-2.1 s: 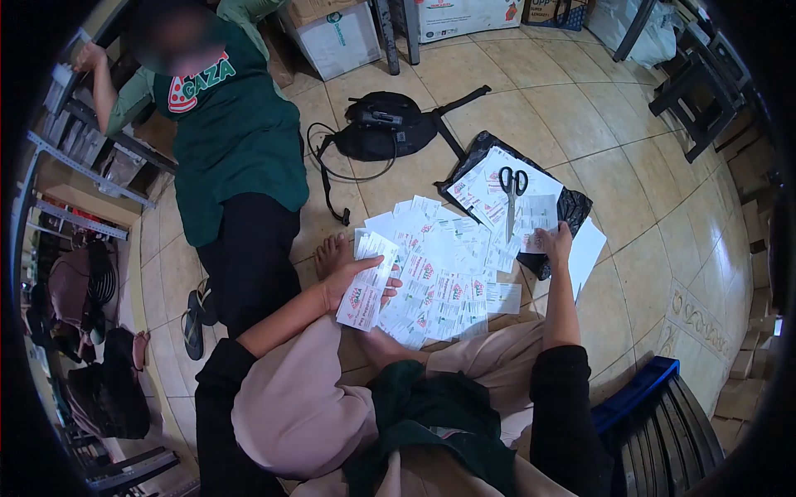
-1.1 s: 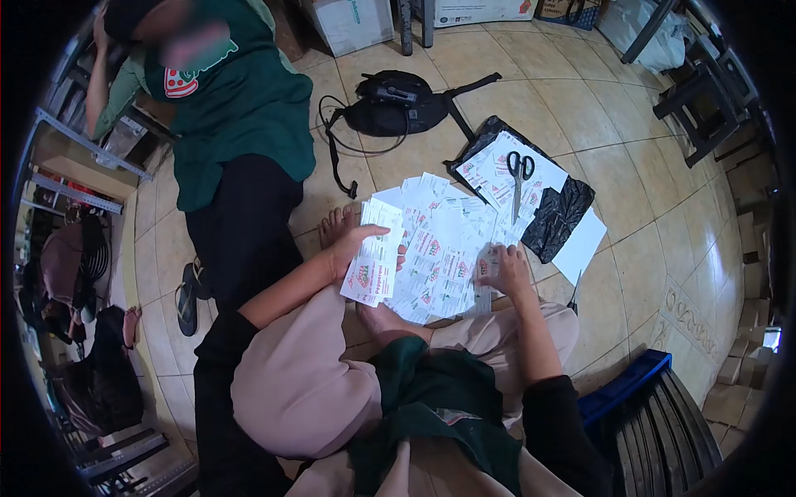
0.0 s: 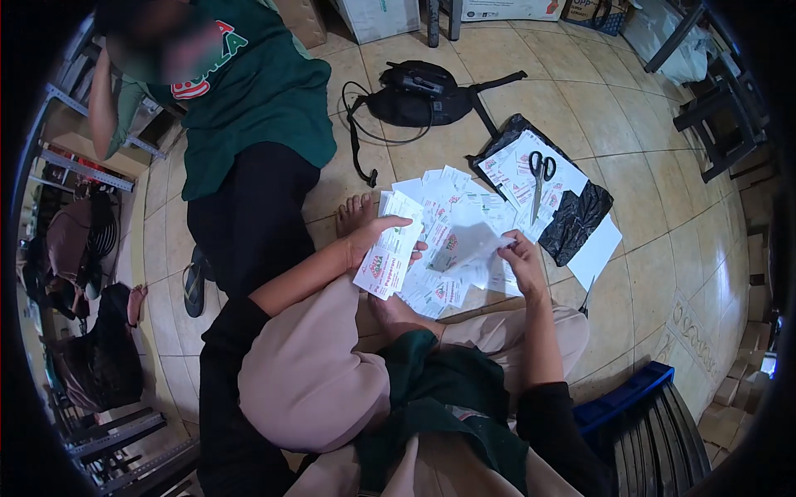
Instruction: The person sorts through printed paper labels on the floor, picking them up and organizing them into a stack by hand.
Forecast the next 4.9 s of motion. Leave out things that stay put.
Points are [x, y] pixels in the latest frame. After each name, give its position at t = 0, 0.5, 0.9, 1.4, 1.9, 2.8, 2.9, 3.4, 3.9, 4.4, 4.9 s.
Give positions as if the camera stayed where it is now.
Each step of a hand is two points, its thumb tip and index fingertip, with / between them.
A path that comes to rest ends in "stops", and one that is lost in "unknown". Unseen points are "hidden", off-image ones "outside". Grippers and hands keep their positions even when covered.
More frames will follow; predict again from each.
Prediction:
stack of printed paper labels: [388, 246] [393, 254] [388, 258] [393, 258] [395, 260] [387, 241] [387, 241] [389, 241] [387, 239] [389, 250] [390, 262]
printed paper label: [474, 246] [397, 255] [391, 255] [398, 254] [395, 260] hidden hidden hidden hidden hidden hidden
printed paper label: hidden hidden hidden hidden hidden [476, 259] [473, 255] [465, 223] [434, 252] [434, 234] [414, 253]
left hand: [409, 222]/[424, 234] [402, 207]/[430, 226] [404, 206]/[430, 226] [405, 209]/[436, 231] [412, 255]/[429, 257] [400, 206]/[417, 224] [399, 206]/[417, 224] [401, 206]/[419, 223] [404, 207]/[416, 223] [413, 221]/[421, 224] [410, 234]/[424, 241]
right hand: [497, 255]/[497, 246] [394, 291]/[382, 278] [408, 251]/[424, 209] [421, 241]/[442, 200] [447, 243]/[465, 213] [466, 256]/[487, 235] [459, 256]/[484, 233] [484, 238]/[484, 231] [468, 253]/[465, 246] [440, 249]/[448, 251] [411, 269]/[424, 251]

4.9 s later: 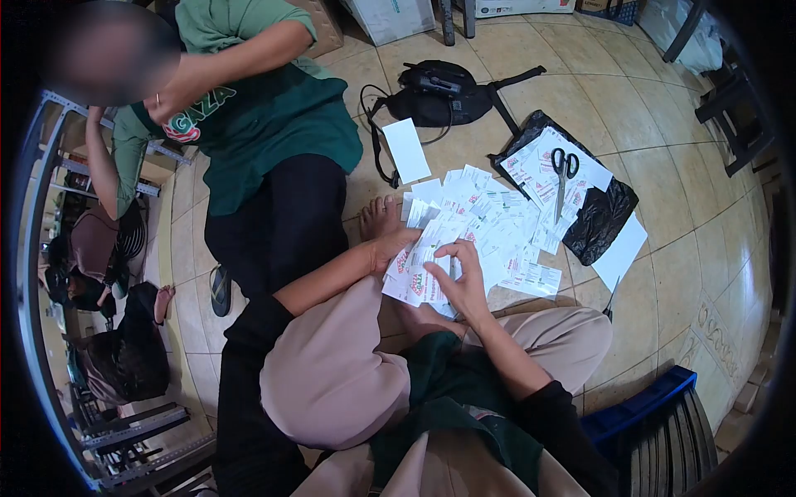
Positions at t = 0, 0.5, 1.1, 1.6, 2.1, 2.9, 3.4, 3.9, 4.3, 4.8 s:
stack of printed paper labels: [410, 263] [408, 261] [398, 250] [391, 245] [409, 249] [408, 280] [407, 261] [398, 241] [403, 245] [406, 257]
printed paper label: [434, 255] [440, 250] [398, 250] hidden hidden hidden hidden hidden hidden hidden
printed paper label: [405, 150] [405, 150] [402, 150] [435, 187] [443, 238] [405, 282] [407, 261] hidden hidden hidden
printed paper label: hidden hidden hidden hidden hidden hidden hidden [469, 236] [469, 223] [401, 273]
left hand: [430, 235]/[445, 242] [434, 229]/[445, 239] [409, 231]/[428, 240] [399, 219]/[420, 229] [423, 214]/[447, 226] [421, 266]/[439, 269] [421, 259]/[434, 266] [410, 231]/[423, 235] [414, 224]/[431, 236] [416, 244]/[434, 249]
right hand: [430, 271]/[443, 253] [453, 253]/[475, 224] [424, 171]/[440, 162] [461, 197]/[457, 186] [471, 253]/[472, 247] [433, 252]/[433, 227] [459, 249]/[465, 226] [461, 255]/[470, 215] [477, 233]/[472, 224] [440, 271]/[433, 258]

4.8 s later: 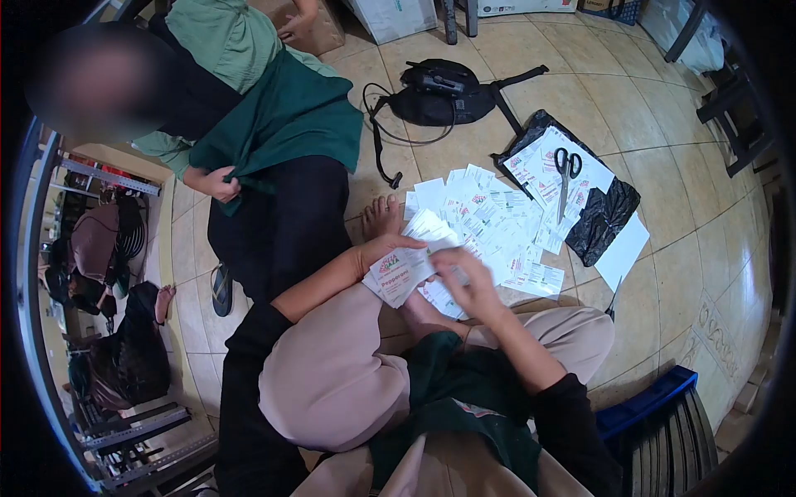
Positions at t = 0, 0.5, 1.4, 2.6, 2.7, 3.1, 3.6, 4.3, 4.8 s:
stack of printed paper labels: [410, 257] [413, 249] [410, 247] [403, 239] [403, 239] [402, 241] [403, 241] [406, 245] [395, 226]
printed paper label: [405, 273] [413, 249] [410, 247] hidden hidden hidden hidden hidden hidden
printed paper label: hidden [449, 283] [449, 283] [438, 279] [439, 278] [439, 269] [440, 267] [415, 243] [395, 226]
left hand: [420, 244]/[438, 249] [422, 239]/[441, 247] [422, 237]/[436, 244] [411, 214]/[430, 229] unknown
right hand: [445, 272]/[438, 259] [468, 285]/[482, 248] [461, 273]/[473, 266] [444, 271]/[444, 261] [456, 266]/[453, 259] [447, 267]/[465, 246] [450, 267]/[459, 255] [414, 273]/[400, 263] [430, 240]/[441, 213]

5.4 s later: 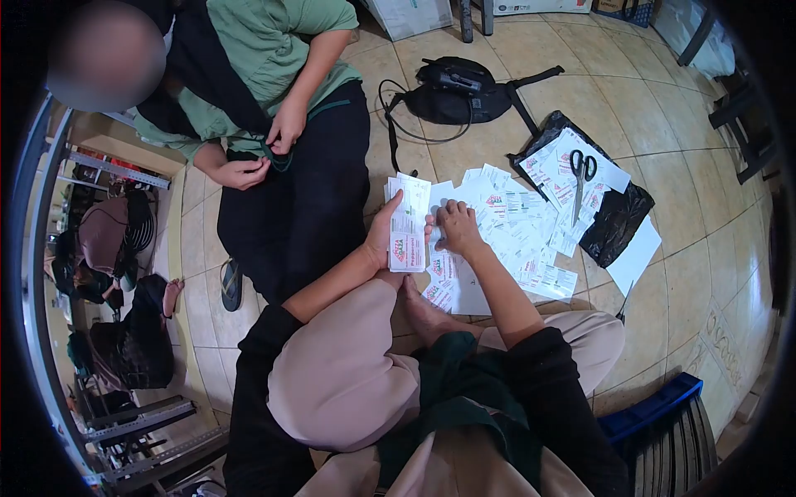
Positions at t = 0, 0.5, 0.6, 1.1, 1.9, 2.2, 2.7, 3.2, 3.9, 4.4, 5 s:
stack of printed paper labels: [408, 224] [410, 224] [409, 224] [414, 230] [425, 252] [417, 261] [412, 232] [412, 233] [410, 232] [414, 238] [409, 256]
printed paper label: [442, 240] [468, 235] [468, 232] [479, 243] [426, 252] [417, 261] [412, 232] hidden hidden hidden hidden
printed paper label: hidden hidden hidden hidden hidden hidden hidden [461, 240] [468, 240] [465, 253] [417, 267]
left hand: [399, 191]/[428, 203] [402, 192]/[430, 203] [402, 192]/[430, 204] [413, 197]/[440, 212] [437, 248]/[457, 253] [433, 250]/[451, 256] [419, 210]/[435, 214] [417, 209]/[436, 216] [416, 208]/[435, 215] [420, 210]/[443, 222] [419, 213]/[443, 224]
right hand: [441, 246]/[441, 217] [470, 246]/[484, 218] [473, 246]/[486, 216] [495, 243]/[505, 214] [449, 217]/[471, 185] [436, 232]/[442, 201] [468, 268]/[455, 246] [469, 243]/[463, 234] [486, 282]/[477, 251] [489, 265]/[485, 255] [429, 250]/[434, 223]

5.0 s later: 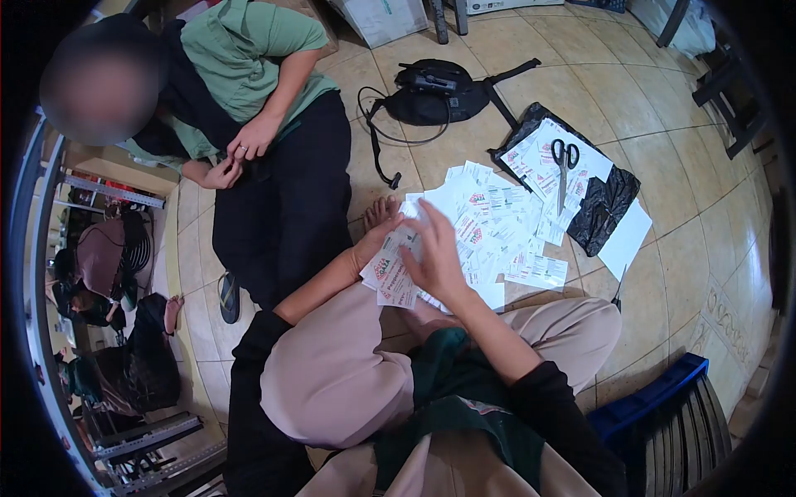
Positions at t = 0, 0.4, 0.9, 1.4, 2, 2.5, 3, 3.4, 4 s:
stack of printed paper labels: [393, 255] [399, 250] [398, 242] [397, 248] [403, 244] [396, 238] [395, 236] [396, 237] [403, 240]
printed paper label: hidden [471, 230] [472, 231] [451, 235] [403, 248] [396, 238] hidden hidden hidden
printed paper label: hidden hidden hidden hidden hidden [449, 215] [442, 216] [457, 226] [408, 251]
right hand: [410, 247]/[412, 219] [463, 223]/[470, 204] [493, 222]/[497, 213] [479, 212]/[474, 199] [398, 286]/[381, 277] [454, 223]/[477, 192] [452, 230]/[456, 211] [467, 232]/[469, 229] [407, 247]/[415, 224]

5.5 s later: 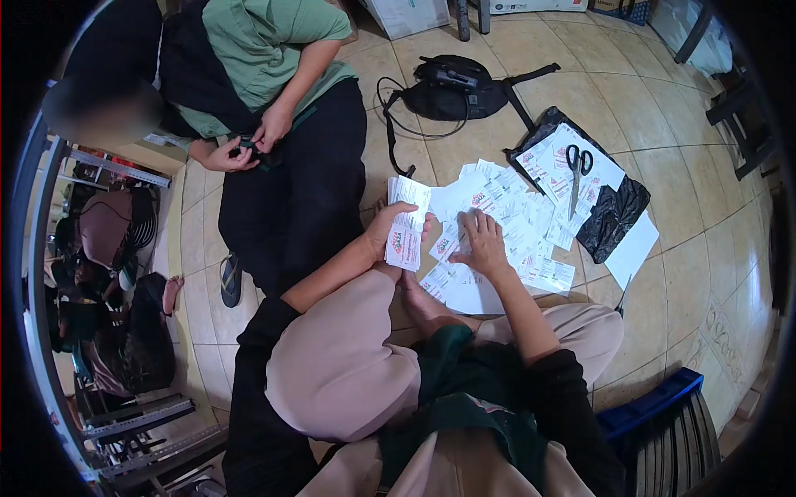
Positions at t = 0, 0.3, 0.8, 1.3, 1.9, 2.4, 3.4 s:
printed paper label: [448, 242] [448, 255] [448, 261] [449, 263] [460, 275] [466, 275] [480, 275]
right hand: [456, 264]/[463, 218] [470, 269]/[451, 230] [461, 277]/[436, 246] [460, 277]/[436, 245] [460, 269]/[454, 236] [458, 287]/[443, 256] [456, 278]/[438, 256]

